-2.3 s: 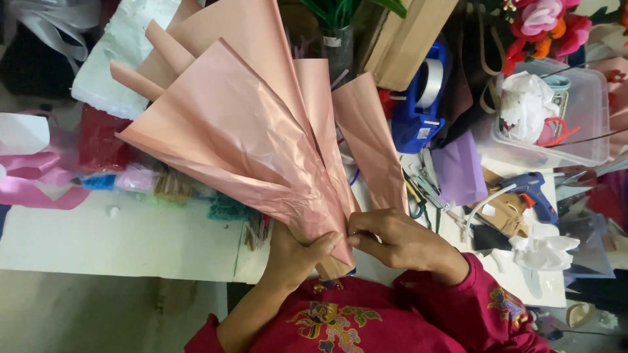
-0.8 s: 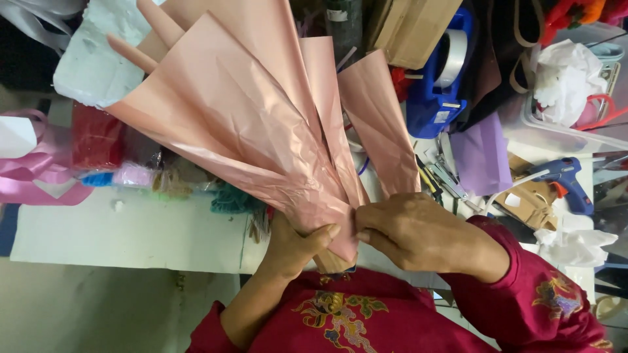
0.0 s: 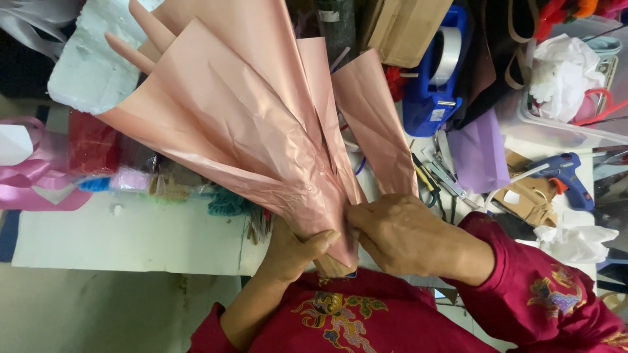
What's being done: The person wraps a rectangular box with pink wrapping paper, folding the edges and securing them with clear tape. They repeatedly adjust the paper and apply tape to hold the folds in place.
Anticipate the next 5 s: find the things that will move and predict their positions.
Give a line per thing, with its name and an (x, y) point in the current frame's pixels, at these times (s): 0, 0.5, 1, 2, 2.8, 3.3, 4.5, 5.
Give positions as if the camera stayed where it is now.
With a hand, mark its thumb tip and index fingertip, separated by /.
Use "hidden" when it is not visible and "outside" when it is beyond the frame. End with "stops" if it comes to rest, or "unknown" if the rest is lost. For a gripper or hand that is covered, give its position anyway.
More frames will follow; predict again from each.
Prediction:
cardboard box with pink paper attached: (316, 224) (314, 221) (310, 228) (343, 210) (328, 234) (322, 234) (340, 229) (341, 227)
folded pink wrapping paper piece: (375, 122) (375, 122) (375, 122) (375, 122) (375, 122) (377, 144) (390, 123) (401, 132)
left hand: (334, 235)/(319, 197) (338, 235)/(321, 197) (328, 235)/(317, 193) (289, 233)/(284, 166) (336, 233)/(314, 204) (326, 232)/(306, 212) (347, 228)/(313, 187) (349, 229)/(315, 186)
right hand: (356, 229)/(362, 239) (351, 233)/(354, 231) (341, 230)/(344, 197) (389, 230)/(372, 185) (339, 246)/(335, 196) (402, 163)/(409, 161) (365, 211)/(347, 188) (371, 200)/(354, 193)

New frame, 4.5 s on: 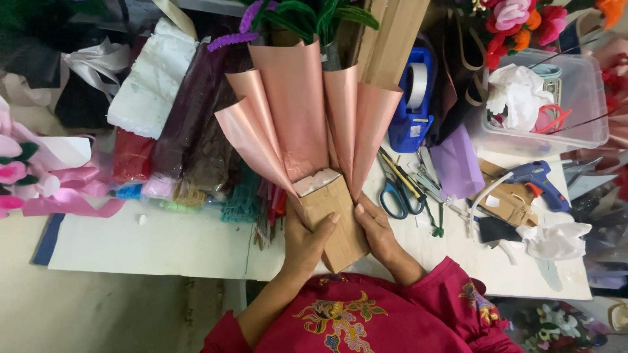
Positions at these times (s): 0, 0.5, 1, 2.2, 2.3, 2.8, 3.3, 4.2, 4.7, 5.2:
cardboard box with pink paper attached: (333, 221) (334, 219) (335, 222) (368, 224) (379, 219) (397, 211) (373, 215) (355, 221) stops
folded pink wrapping paper piece: (371, 132) (381, 139) (384, 134) (422, 143) (443, 136) (471, 131) (425, 131) (388, 151) (392, 158) (402, 152)
folded pink wrapping paper piece: (312, 132) (312, 132) (312, 132) (312, 132) (312, 132) (310, 146) (303, 143) (301, 179) (297, 190) (306, 184)
left hand: (338, 216)/(309, 184) (340, 218)/(311, 184) (340, 221)/(317, 187) (371, 230)/(334, 187) (371, 239)/(338, 185) (319, 179)/(283, 141) (330, 208)/(332, 187) (356, 211)/(337, 177) (353, 212)/(345, 195) (342, 204)/(337, 185)
right hand: (354, 204)/(339, 188) (359, 196)/(344, 192) (361, 193)/(351, 178) (377, 217)/(377, 176) (395, 212)/(401, 171) (420, 204)/(429, 168) (384, 205)/(389, 169) (359, 215)/(378, 172) stops

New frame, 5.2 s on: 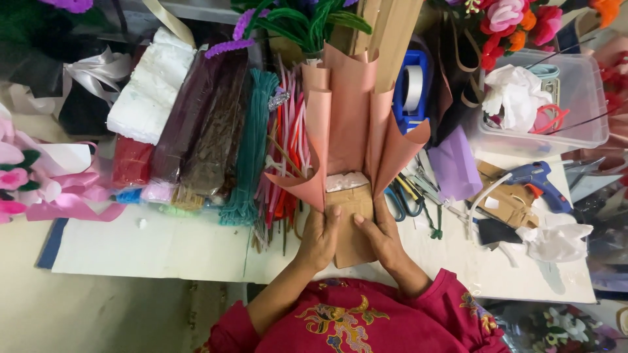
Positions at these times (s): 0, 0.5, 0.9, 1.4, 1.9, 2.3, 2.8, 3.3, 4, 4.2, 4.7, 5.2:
cardboard box with pink paper attached: (350, 220) (346, 222) (354, 214) (354, 219) (355, 221) (352, 222) (347, 222) (337, 222) (332, 219) (336, 219) (346, 205) (343, 197)
folded pink wrapping paper piece: (397, 153) (386, 157) (422, 184) (441, 174) (445, 175) (440, 166) (423, 159) (398, 144) (399, 140) (400, 141) (393, 129) (418, 119)
folded pink wrapping paper piece: (301, 186) (291, 187) (321, 220) (305, 224) (299, 222) (292, 210) (288, 193) (267, 165) (254, 169) (258, 171) (267, 152) (263, 153)
left hand: (337, 206)/(333, 187) (331, 212)/(329, 196) (345, 213)/(334, 197) (355, 222)/(333, 196) (358, 227)/(347, 242) (352, 222)/(341, 227) (342, 216)/(336, 209) (330, 191)/(327, 193) (325, 196)/(321, 183) (324, 205)/(321, 195) (336, 212)/(319, 177) (344, 216)/(308, 169)
right hand: (355, 217)/(369, 176) (362, 208)/(360, 180) (378, 199)/(374, 199) (394, 188)/(387, 205) (390, 185)/(390, 177) (389, 175)/(383, 181) (377, 187)/(373, 202) (358, 210)/(356, 190) (335, 235)/(352, 206) (338, 231)/(355, 214) (353, 198)/(349, 176) (355, 204)/(362, 184)

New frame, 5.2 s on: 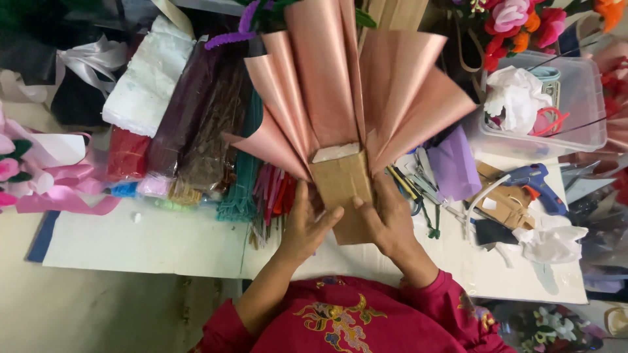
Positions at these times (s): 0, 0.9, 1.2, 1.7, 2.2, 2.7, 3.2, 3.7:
cardboard box with pink paper attached: (345, 194) (337, 200) (339, 201) (332, 197) (320, 191) (342, 178) stops
folded pink wrapping paper piece: (425, 118) (321, 178) (318, 154) (404, 150) (440, 143) (430, 152) (408, 176) (384, 222)
folded pink wrapping paper piece: (271, 147) hidden hidden hidden (378, 156) stops
left hand: (347, 214)/(311, 164) (342, 195)/(328, 172) (349, 200)/(316, 168) (361, 202)/(298, 163) (343, 188)/(284, 161) (356, 210)/(342, 171) (360, 228)/(361, 184) (359, 230)/(375, 216)
right hand: (358, 202)/(366, 181) (350, 210)/(355, 168) (359, 200)/(367, 162) (363, 198)/(357, 196) (419, 161)/(410, 166) (409, 186)/(402, 181) (405, 185)/(401, 176) (407, 208)/(393, 185)

